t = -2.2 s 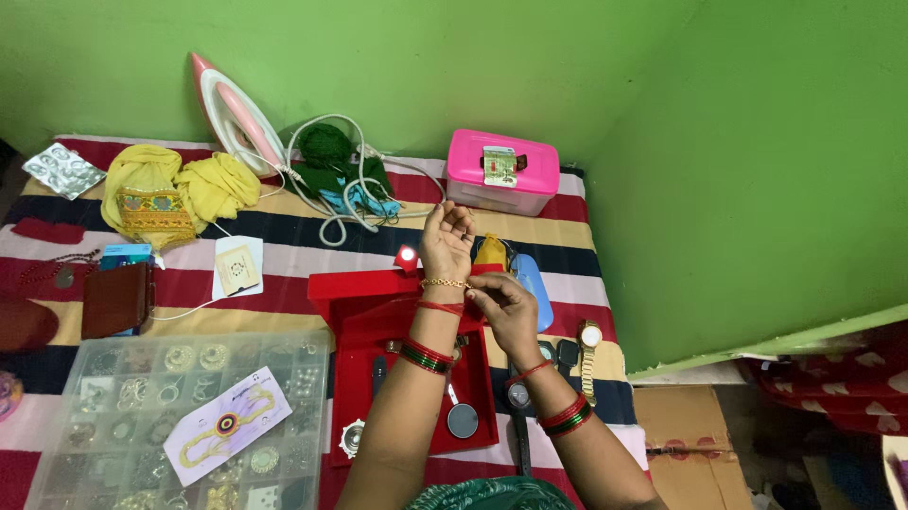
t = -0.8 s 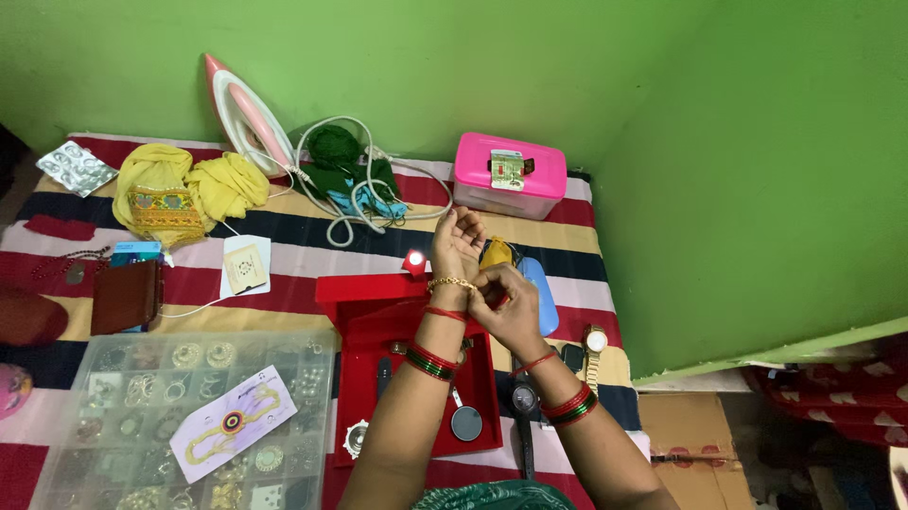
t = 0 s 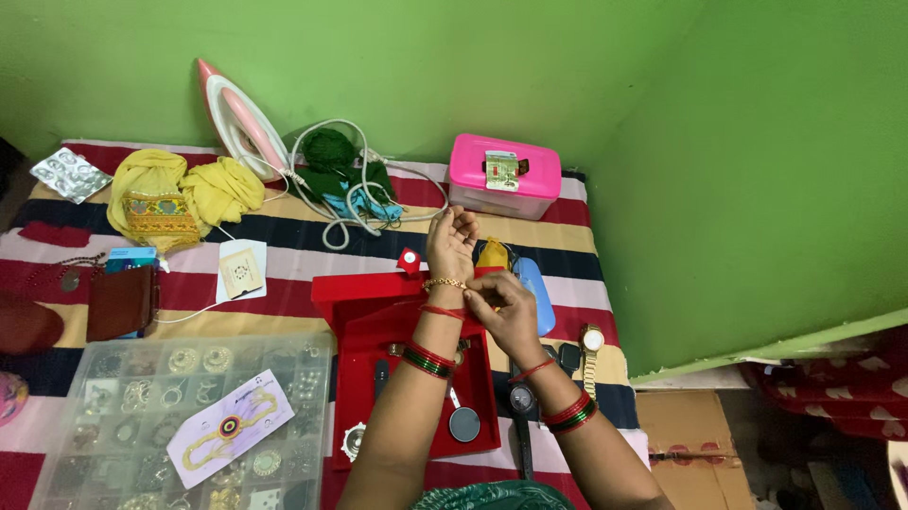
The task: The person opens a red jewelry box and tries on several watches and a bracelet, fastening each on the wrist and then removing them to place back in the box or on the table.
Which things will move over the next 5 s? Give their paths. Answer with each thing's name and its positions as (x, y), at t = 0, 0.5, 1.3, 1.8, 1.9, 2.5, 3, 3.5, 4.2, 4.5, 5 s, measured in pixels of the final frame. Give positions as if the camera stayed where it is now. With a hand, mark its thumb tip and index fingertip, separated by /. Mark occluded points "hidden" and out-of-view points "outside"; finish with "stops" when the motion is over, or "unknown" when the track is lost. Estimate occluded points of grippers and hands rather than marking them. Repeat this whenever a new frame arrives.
gold chain bracelet watch with oval dial: (445, 283) (452, 291) (458, 276) (455, 264) (456, 266) (459, 271) (437, 280) hidden hidden hidden (443, 261)
left hand: (446, 214)/(456, 212) (461, 216)/(465, 216) (473, 210)/(473, 209) (464, 204)/(472, 200) (462, 207)/(470, 204) (456, 207)/(463, 207) (460, 208)/(465, 207) (471, 226)/(482, 214) (490, 212)/(486, 208) (472, 203)/(473, 201) (438, 200)/(446, 198)
right hand: (470, 294)/(475, 287) (480, 291)/(483, 285) (480, 277)/(487, 273) (475, 268)/(482, 263) (478, 271)/(485, 267) (486, 278)/(494, 268) (487, 279)/(494, 271) (434, 270)/(436, 260) (440, 258)/(438, 254) (462, 267)/(456, 254) (462, 274)/(463, 263)

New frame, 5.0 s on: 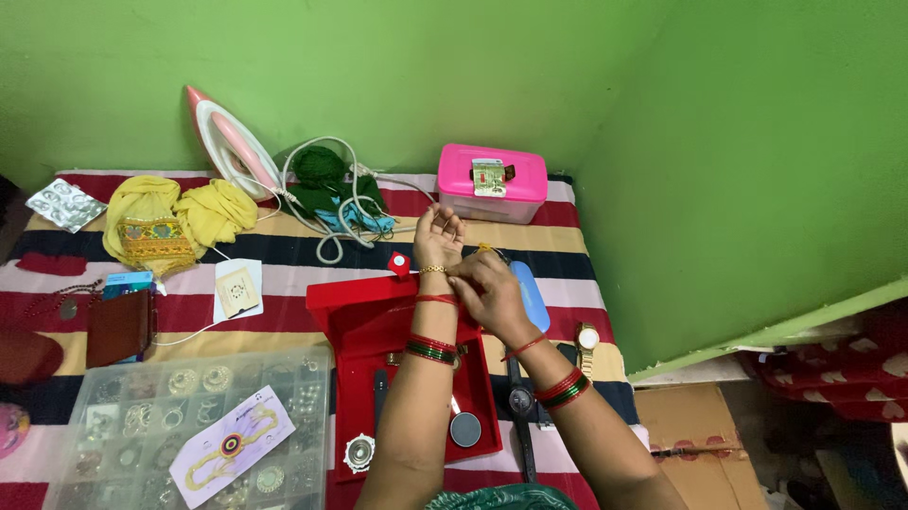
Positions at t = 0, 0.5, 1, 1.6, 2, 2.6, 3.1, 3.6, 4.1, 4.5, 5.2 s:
left hand: (428, 210)/(436, 207) (423, 210)/(429, 208) (423, 209)/(429, 206) (429, 212)/(435, 210) (432, 214)/(437, 211) (433, 215)/(439, 213) (436, 214)/(442, 213) (439, 215)/(444, 213) (445, 217)/(452, 214) (446, 217)/(457, 216) (456, 220)/(462, 219)
right hand: (452, 280)/(453, 270) (466, 318)/(469, 308) (487, 289)/(488, 281) (469, 279)/(471, 272) (465, 280)/(462, 276) (463, 285)/(460, 275) (461, 287)/(462, 276) (462, 288)/(460, 277) (474, 295)/(454, 280) (474, 293)/(452, 280) (455, 291)/(452, 278)

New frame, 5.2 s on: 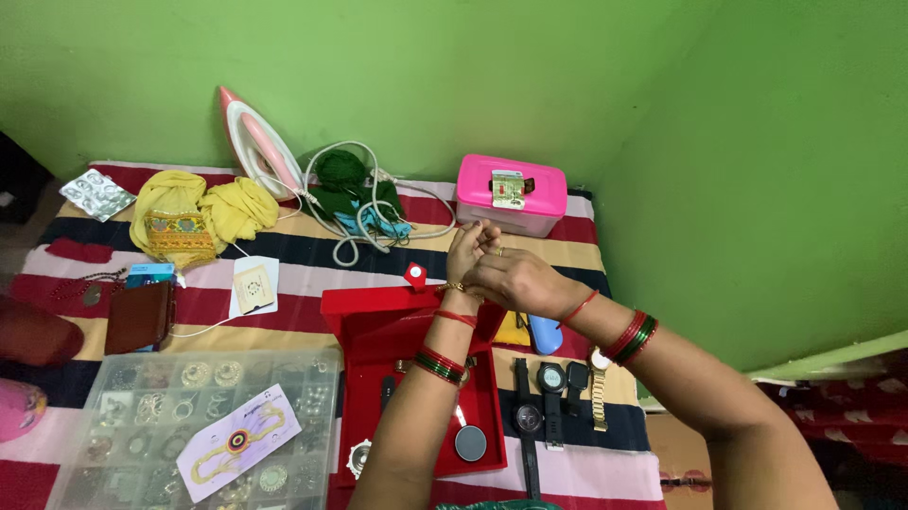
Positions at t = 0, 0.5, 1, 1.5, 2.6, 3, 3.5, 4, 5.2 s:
gold chain bracelet watch with oval dial: (454, 286) (462, 285) (469, 295) (534, 403) (592, 448) (496, 406) (485, 427) (491, 366) (477, 350)
left hand: (476, 225)/(482, 225) (489, 225)/(488, 225) (517, 232)/(509, 222) (549, 379)/(555, 359) (561, 430)/(571, 409) (524, 439)/(513, 409) (529, 383)/(552, 354) (519, 322)/(522, 280) (442, 274)/(496, 262)
right hand: (473, 298)/(470, 284) (484, 289)/(487, 275) (536, 315)/(534, 309) (524, 460)/(511, 383) (570, 483)/(568, 430) (570, 448)/(571, 409) (545, 501)/(533, 464) (550, 486)/(539, 449) (547, 375)/(541, 364)

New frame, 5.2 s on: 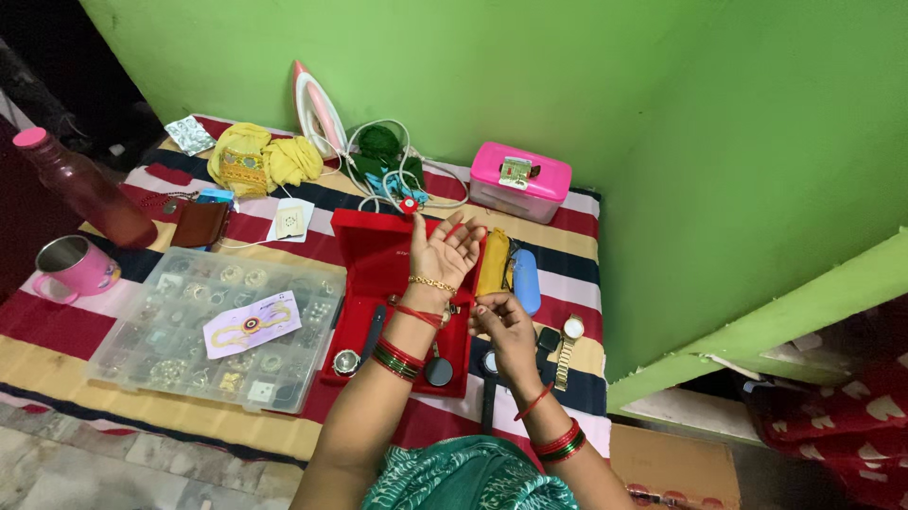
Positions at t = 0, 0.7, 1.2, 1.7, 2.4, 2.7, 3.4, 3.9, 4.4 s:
gold chain bracelet watch with oval dial: (433, 283) (449, 310) (450, 312) (453, 314) (456, 321) (457, 320) (453, 320) stops
left hand: (413, 214)/(460, 216) (446, 238)/(474, 238) (462, 240)/(488, 249) (486, 253)/(488, 252) (499, 266)/(501, 269) (497, 272)/(511, 281) (491, 259)/(498, 266) (467, 252)/(507, 275) (491, 270)/(493, 275)
right hand: (482, 307)/(481, 301) (472, 317)/(470, 309) (468, 322)/(476, 316) (473, 321)/(477, 312) (482, 328)/(480, 322) (481, 329)/(480, 325) (478, 328)/(476, 322) (468, 328)/(469, 321) (469, 328)/(474, 322)

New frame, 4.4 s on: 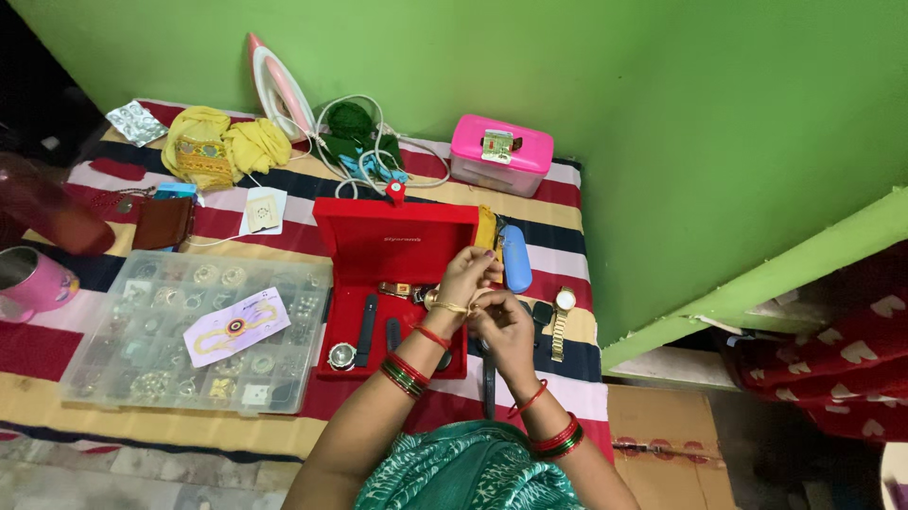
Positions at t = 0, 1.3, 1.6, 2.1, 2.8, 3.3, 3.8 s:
gold chain bracelet watch with oval dial: (451, 306) (511, 315) (519, 331) (519, 354) (529, 362) (523, 379) (533, 380)
left hand: (490, 250)/(492, 254) (500, 313)/(510, 316) (516, 324)/(528, 323) (511, 367)/(512, 357) (510, 368)/(509, 353) (521, 375)/(521, 365) (525, 377)/(531, 371)
right hand: (476, 311)/(480, 305) (527, 326)/(522, 319) (523, 337)/(504, 334) (523, 359)/(512, 358) (526, 372)/(510, 373) (518, 392)/(511, 389) (527, 403)/(529, 404)

